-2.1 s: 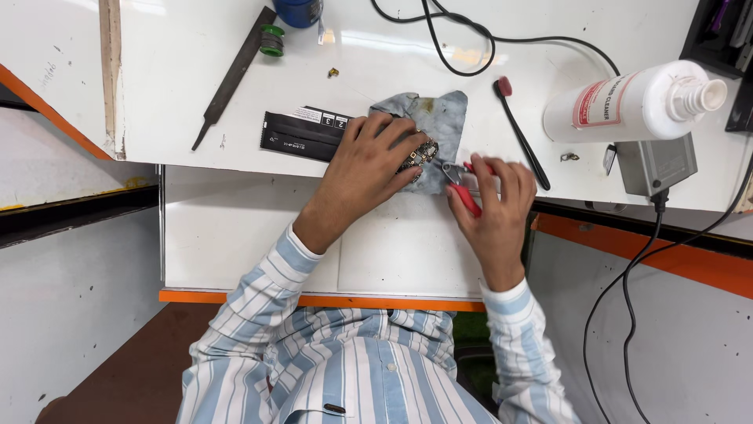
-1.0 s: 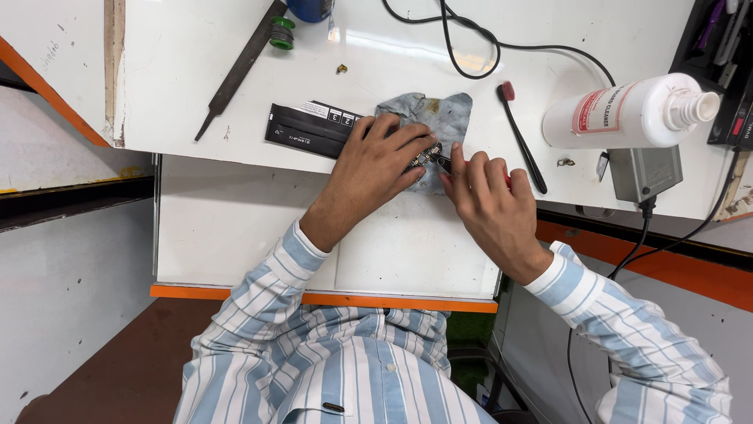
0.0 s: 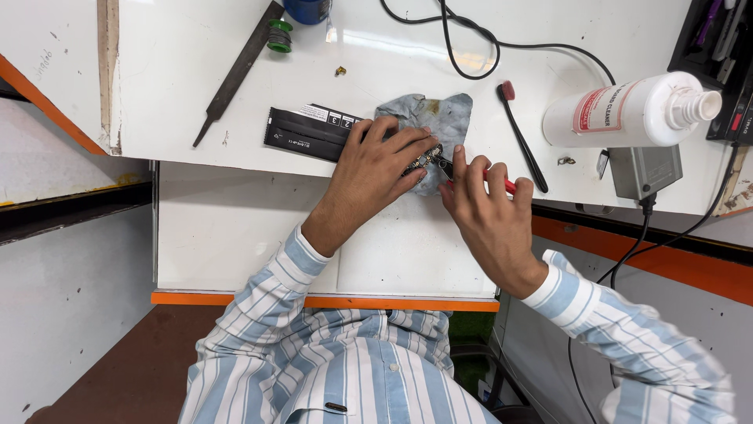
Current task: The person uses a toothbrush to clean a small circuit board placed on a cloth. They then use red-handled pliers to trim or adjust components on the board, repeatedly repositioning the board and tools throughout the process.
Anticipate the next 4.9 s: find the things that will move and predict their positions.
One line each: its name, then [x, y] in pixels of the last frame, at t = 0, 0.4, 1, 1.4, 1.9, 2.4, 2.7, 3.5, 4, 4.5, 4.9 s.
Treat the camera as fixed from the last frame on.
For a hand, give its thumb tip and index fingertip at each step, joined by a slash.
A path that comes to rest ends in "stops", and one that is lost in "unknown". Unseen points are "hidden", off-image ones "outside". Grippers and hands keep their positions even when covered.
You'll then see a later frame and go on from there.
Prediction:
red-handled pliers: [466, 178] [479, 179] [482, 179] [465, 179] [457, 178] [455, 183] [447, 174] [438, 167] [437, 197] [445, 206] [441, 185]
small circuit board: [424, 158] [432, 161] [433, 167] [429, 173] [425, 174] [421, 180] [419, 172] [414, 169] [415, 197] [384, 197] [386, 182]
left hand: [422, 181]/[430, 145] [432, 181]/[440, 145] [432, 186]/[438, 150] [428, 193]/[434, 158] [423, 195]/[431, 159] [419, 198]/[429, 165] [417, 192]/[426, 158] [410, 190]/[419, 156] [413, 216]/[420, 182] [384, 216]/[388, 180] [387, 198]/[393, 163]
right hand: [447, 188]/[462, 153] [465, 189]/[473, 154] [469, 183]/[475, 164] [459, 190]/[467, 171] [452, 191]/[464, 174] [454, 202]/[456, 174] [450, 193]/[452, 171] [451, 182]/[448, 174] [448, 210]/[446, 187] [428, 218]/[436, 185] [443, 203]/[445, 174]

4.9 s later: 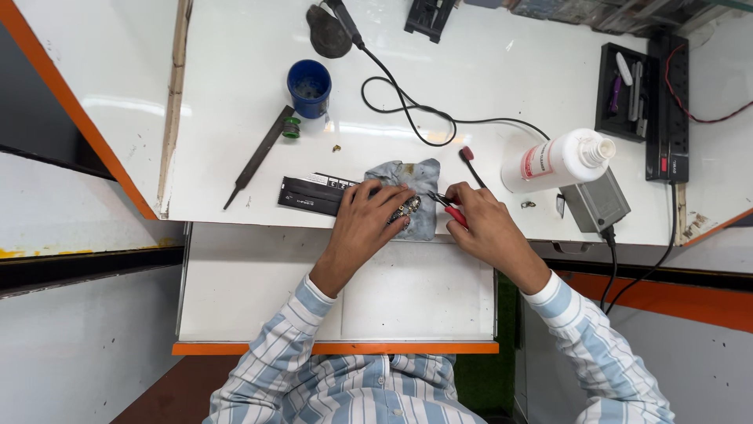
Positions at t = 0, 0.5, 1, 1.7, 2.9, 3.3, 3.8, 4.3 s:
red-handled pliers: [452, 208] [447, 205] [445, 211] [445, 208] [446, 201] [442, 196] [432, 189] [447, 194]
right hand: [455, 223]/[454, 200] [445, 220]/[447, 185] [443, 226]/[445, 192] [440, 223]/[449, 200] [446, 211]/[443, 181] [448, 212]/[440, 176] [443, 208]/[438, 169] [449, 205]/[441, 176]

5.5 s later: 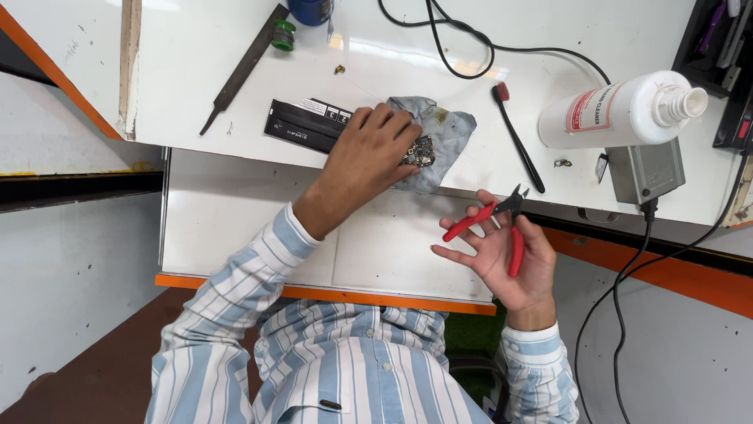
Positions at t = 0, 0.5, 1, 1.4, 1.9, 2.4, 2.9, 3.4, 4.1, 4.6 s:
red-handled pliers: [499, 224] [458, 196] [458, 183] [455, 179] [456, 184] [454, 179] [451, 180] [467, 175] [462, 155] [479, 179]
small circuit board: [418, 152] [425, 164] [421, 163] [421, 161] [420, 161] [421, 157] [419, 155] [419, 153] [425, 157] [431, 162]
left hand: [413, 174]/[417, 133] [424, 185]/[432, 150] [430, 192]/[429, 168] [430, 188]/[429, 164] [430, 188]/[430, 167] [431, 184]/[431, 163] [428, 181]/[427, 160] [422, 180]/[429, 163] [429, 181]/[434, 169] [431, 183]/[435, 147]
right hand: [521, 219]/[481, 198] [445, 205]/[462, 170] [444, 193]/[464, 157] [442, 194]/[461, 154] [440, 211]/[457, 161] [446, 197]/[462, 154] [445, 203]/[455, 156] [459, 185]/[464, 153] [439, 171]/[456, 134] [460, 187]/[478, 150]

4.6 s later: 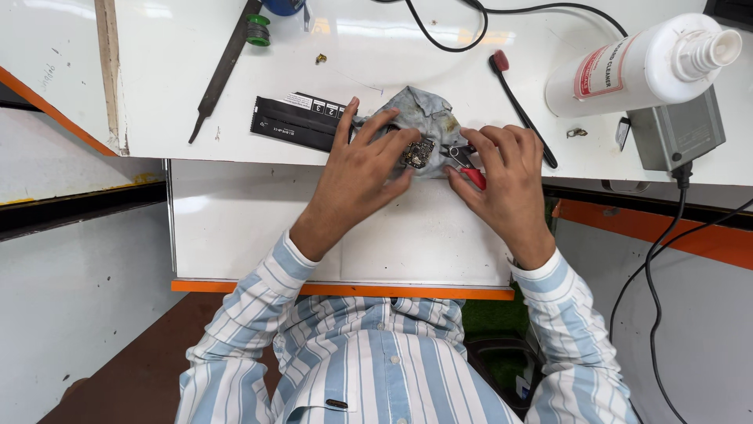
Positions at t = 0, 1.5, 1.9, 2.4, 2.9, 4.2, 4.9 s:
red-handled pliers: [469, 165] [439, 147] [434, 140] [437, 134] [439, 136] [464, 152] [483, 207]
small circuit board: [416, 152] [413, 154] [416, 154] [417, 154] [415, 152] [421, 149] [415, 130]
left hand: [419, 174]/[418, 135] [422, 175]/[413, 139] [422, 175]/[413, 136] [424, 174]/[413, 136] [425, 170]/[415, 135] [428, 173]/[424, 132] [446, 183]/[445, 152]
right hand: [451, 174]/[465, 134] [448, 180]/[436, 125] [443, 180]/[421, 130] [443, 178]/[424, 128] [435, 174]/[424, 126] [451, 188]/[457, 131] [512, 195]/[466, 199]

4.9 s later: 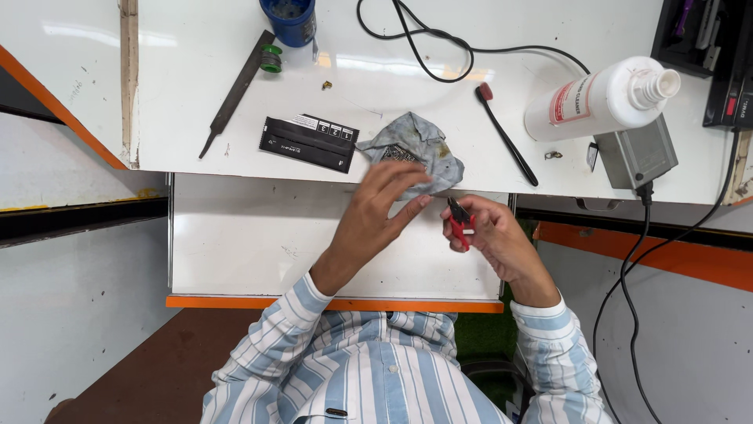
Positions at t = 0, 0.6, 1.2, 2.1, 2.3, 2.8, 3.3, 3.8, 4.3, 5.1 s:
red-handled pliers: [460, 221] [441, 244] [444, 238] stops
black toothbrush with red bristles: [505, 135] [505, 135] [507, 136] [432, 199] [422, 197] [423, 194] [433, 188] [432, 206] [427, 192] [436, 183]
small circuit board: [400, 157] [408, 170] [409, 161] [407, 159] [404, 157] [401, 157] [401, 157] [406, 157] stops
left hand: [429, 204]/[427, 176] [390, 178]/[397, 160] [408, 177]/[400, 134] [410, 177]/[407, 144] [404, 175]/[401, 143] [403, 173]/[399, 143] [405, 173]/[401, 141] [404, 174]/[400, 144] [411, 174]/[408, 142] [412, 181]/[408, 145]
right hand: [487, 213]/[448, 219] [423, 247]/[433, 228] [531, 158]/[530, 154] [437, 232]/[438, 198] [433, 230]/[436, 197] [433, 228]/[436, 198] [438, 226]/[439, 199] [439, 231]/[439, 200] [436, 220]/[438, 193] [440, 213]/[444, 186]

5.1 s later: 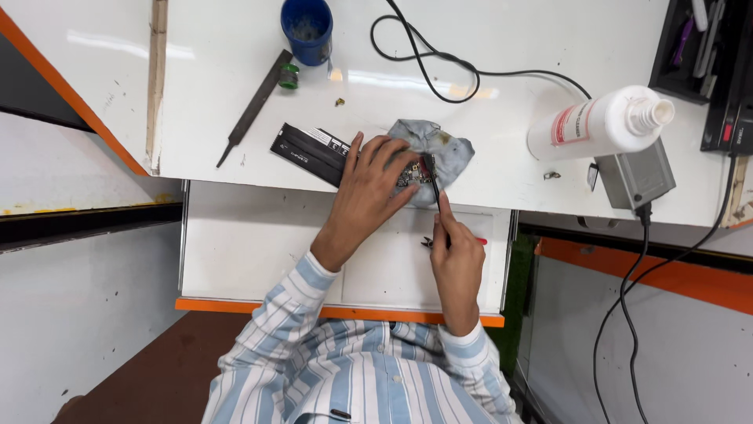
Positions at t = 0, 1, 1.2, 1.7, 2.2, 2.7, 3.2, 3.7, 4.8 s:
black toothbrush with red bristles: [438, 197] [436, 188] [424, 202] [435, 196] [452, 189] [475, 175] [466, 155] stops
white cleaner bottle: [595, 125] [595, 125] [595, 125] [595, 125] [595, 125] [595, 125] [595, 125] [527, 143] [499, 151]
left hand: [415, 194]/[412, 159] [402, 189]/[393, 160] [401, 192]/[395, 159] [389, 186]/[395, 159] [387, 190]/[396, 160] [390, 182]/[396, 159] [387, 165]/[372, 161] [365, 191]/[368, 180] [367, 191]/[371, 178]
right hand: [441, 227]/[446, 200] [442, 218]/[441, 189] [433, 233]/[430, 204] [439, 230]/[438, 204] [448, 226]/[447, 199] [474, 210]/[479, 184] [558, 139]/[637, 145] [499, 162]/[554, 110] [478, 176]/[473, 124]

